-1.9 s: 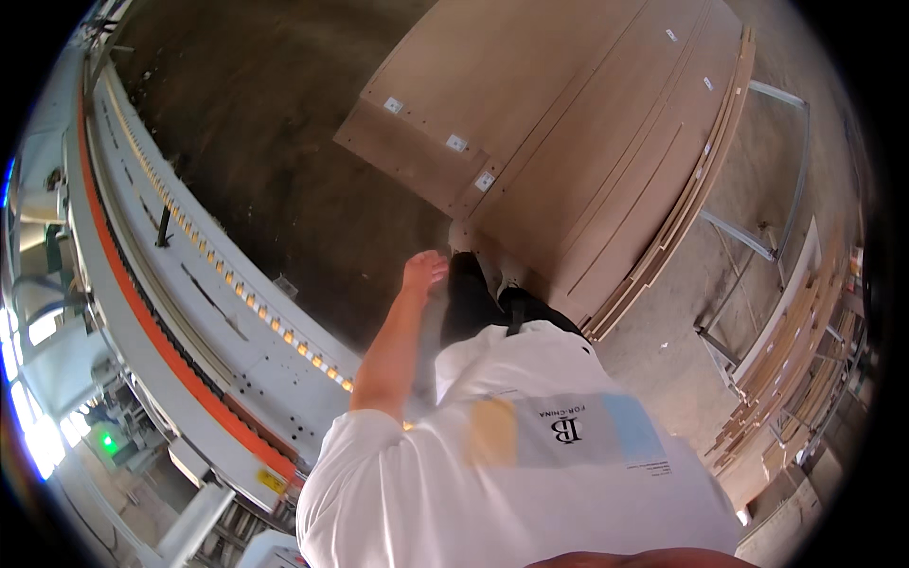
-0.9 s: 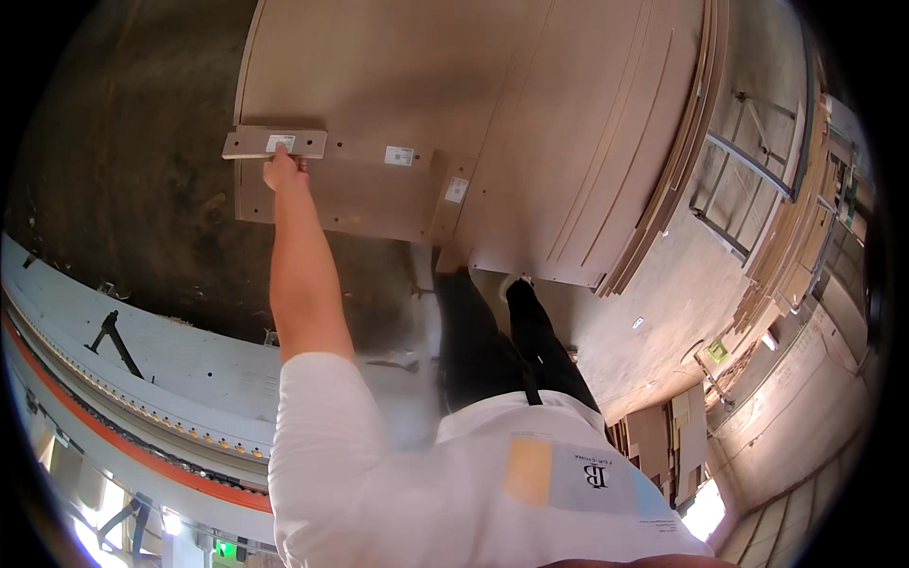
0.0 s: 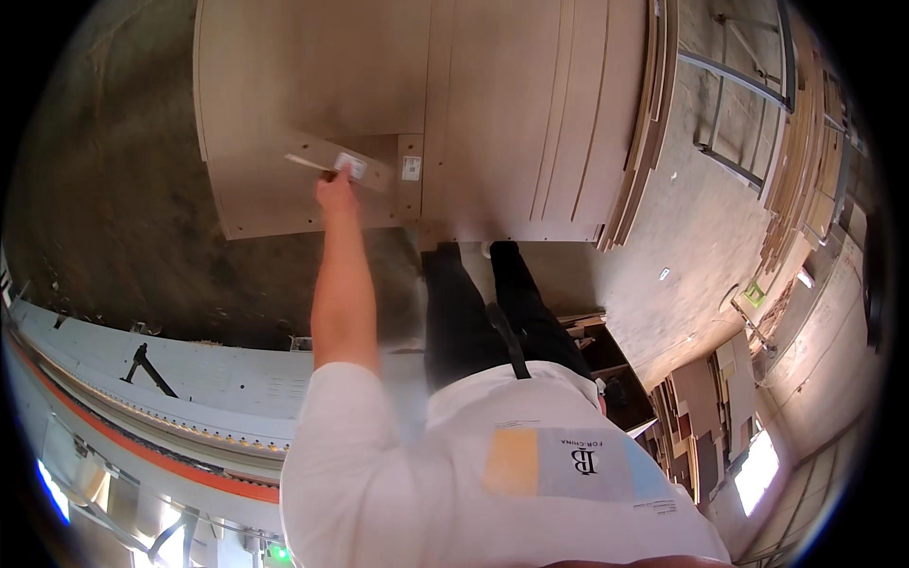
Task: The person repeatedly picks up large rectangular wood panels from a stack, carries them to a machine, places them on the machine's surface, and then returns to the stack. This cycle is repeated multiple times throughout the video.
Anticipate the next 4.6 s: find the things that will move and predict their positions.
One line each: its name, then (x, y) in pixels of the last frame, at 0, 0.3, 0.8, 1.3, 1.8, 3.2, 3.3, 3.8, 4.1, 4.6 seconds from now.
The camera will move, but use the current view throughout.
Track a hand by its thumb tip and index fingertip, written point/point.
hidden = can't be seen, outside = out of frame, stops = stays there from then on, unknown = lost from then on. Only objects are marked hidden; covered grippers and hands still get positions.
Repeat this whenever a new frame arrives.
small wood pieces with white labels: (342, 163) (407, 180) (420, 183) (540, 253) (734, 340) (805, 231) (805, 229) (804, 214) (799, 206) (809, 215)
left hand: (348, 164)/(341, 162) (404, 191)/(395, 172) (421, 187)/(399, 176) (519, 248)/(507, 227) (709, 327)/(706, 321) (802, 231)/(798, 224) (800, 228)/(796, 218) (770, 217)/(765, 204) (769, 231)/(763, 219) (751, 232)/(744, 224)
right hand: (589, 408)/(583, 407) (584, 412)/(578, 410) (571, 410)/(566, 407) (583, 361)/(580, 357) (702, 348)/(714, 333) (789, 242)/(791, 234) (792, 238)/(793, 231) (794, 223)/(796, 222) (790, 216)/(792, 215) (801, 213)/(806, 212)

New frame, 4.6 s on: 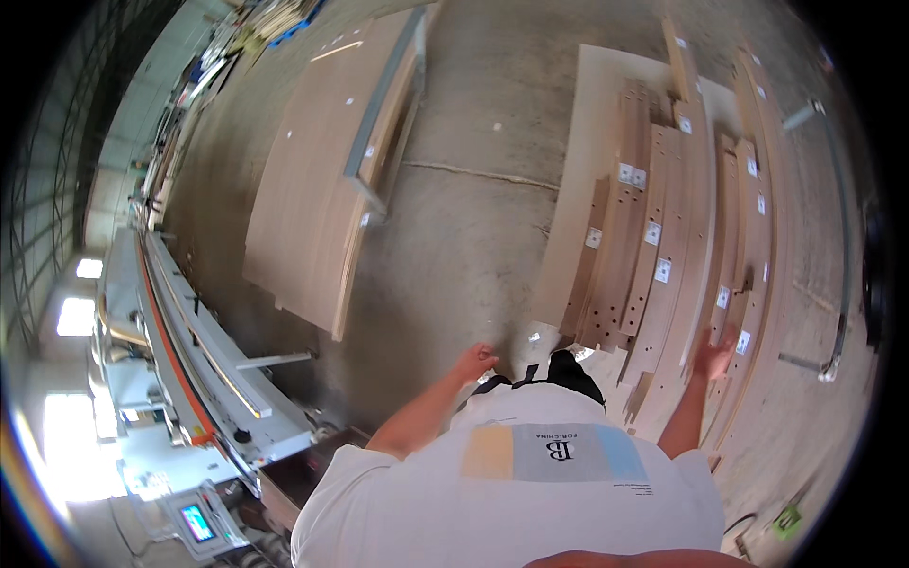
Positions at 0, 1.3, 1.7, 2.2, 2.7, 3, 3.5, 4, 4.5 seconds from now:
long brown wood panel: (339, 177) (339, 177) (339, 177) (339, 177) (339, 177) (343, 253) (335, 232) (332, 212) (312, 212)
left hand: (496, 359)/(492, 350) (360, 417)/(364, 418) (319, 377)/(324, 379) (328, 338)/(333, 339) (344, 315)/(346, 326) (341, 316)/(347, 324) (326, 316)/(336, 319) (327, 321)/(338, 322) (306, 322)/(304, 317)
right hand: (711, 327)/(731, 321) (389, 316)/(395, 320) (343, 316)/(349, 320) (362, 365)/(372, 368) (364, 376)/(370, 380) (369, 376)/(374, 379) (354, 352)/(362, 353) (327, 304)/(336, 312) (295, 301)/(304, 304)

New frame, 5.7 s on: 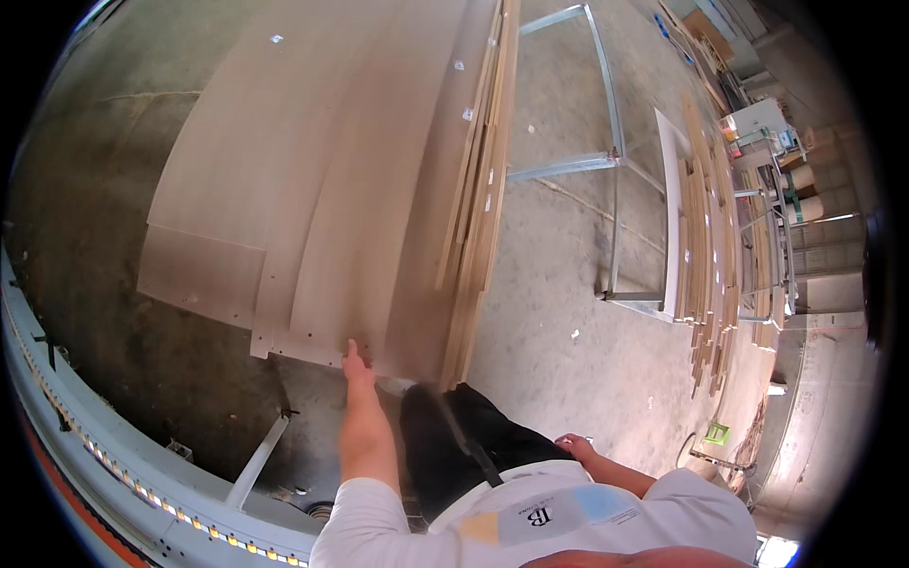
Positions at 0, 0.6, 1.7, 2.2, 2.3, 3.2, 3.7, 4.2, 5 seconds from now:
long brown wood panel: (372, 177) (376, 232) (305, 516) (301, 485) (299, 493) (291, 513) (291, 529) (273, 520) (182, 503)
left hand: (351, 338)/(356, 342) (332, 461)/(341, 466) outside outside outside outside outside outside outside
right hand: (557, 443)/(556, 442) (496, 288)/(495, 294) (373, 360)/(386, 367) (375, 267)/(375, 283) (376, 275)/(373, 290) (383, 295)/(381, 309) (356, 321)/(359, 334) (326, 319)/(332, 333) (268, 395)/(275, 382)

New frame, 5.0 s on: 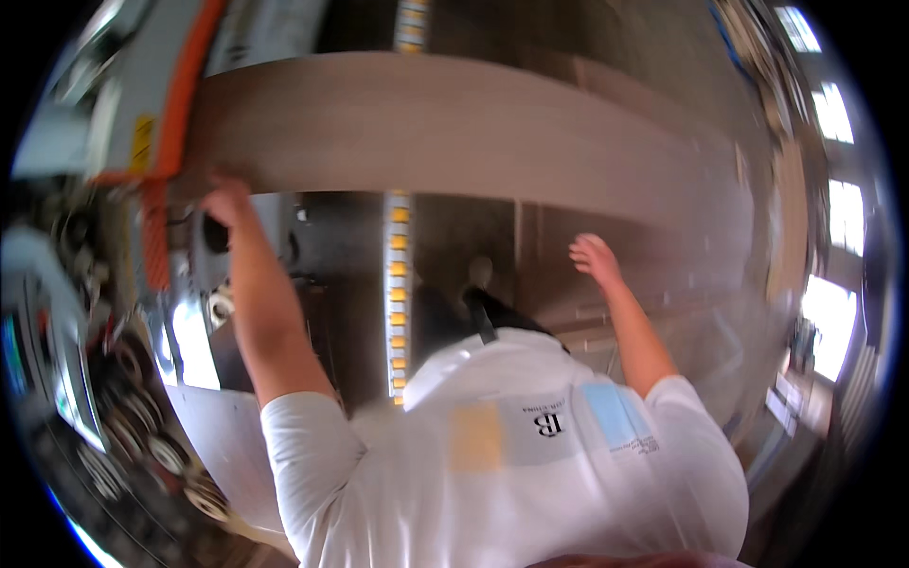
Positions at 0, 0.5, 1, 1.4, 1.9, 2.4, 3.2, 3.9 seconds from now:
long brown wood panel: (476, 131) outside stops
long brown wood panel: hidden (615, 245) (615, 245) (615, 245) (615, 245) (634, 242) (657, 284) (686, 341)
left hand: (216, 168)/(210, 202) (316, 156)/(303, 145) (511, 284)/(510, 277) (525, 225)/(522, 223) (512, 212)/(507, 208) (532, 216)/(534, 196) (535, 264)/(534, 248) (534, 354)/(564, 329)
right hand: (582, 240)/(577, 238) (551, 377)/(546, 377) (548, 372)/(541, 373) (525, 402)/(518, 402) (518, 393)/(511, 392) (533, 274)/(526, 283) (583, 320)/(560, 332) (563, 389)/(543, 388)

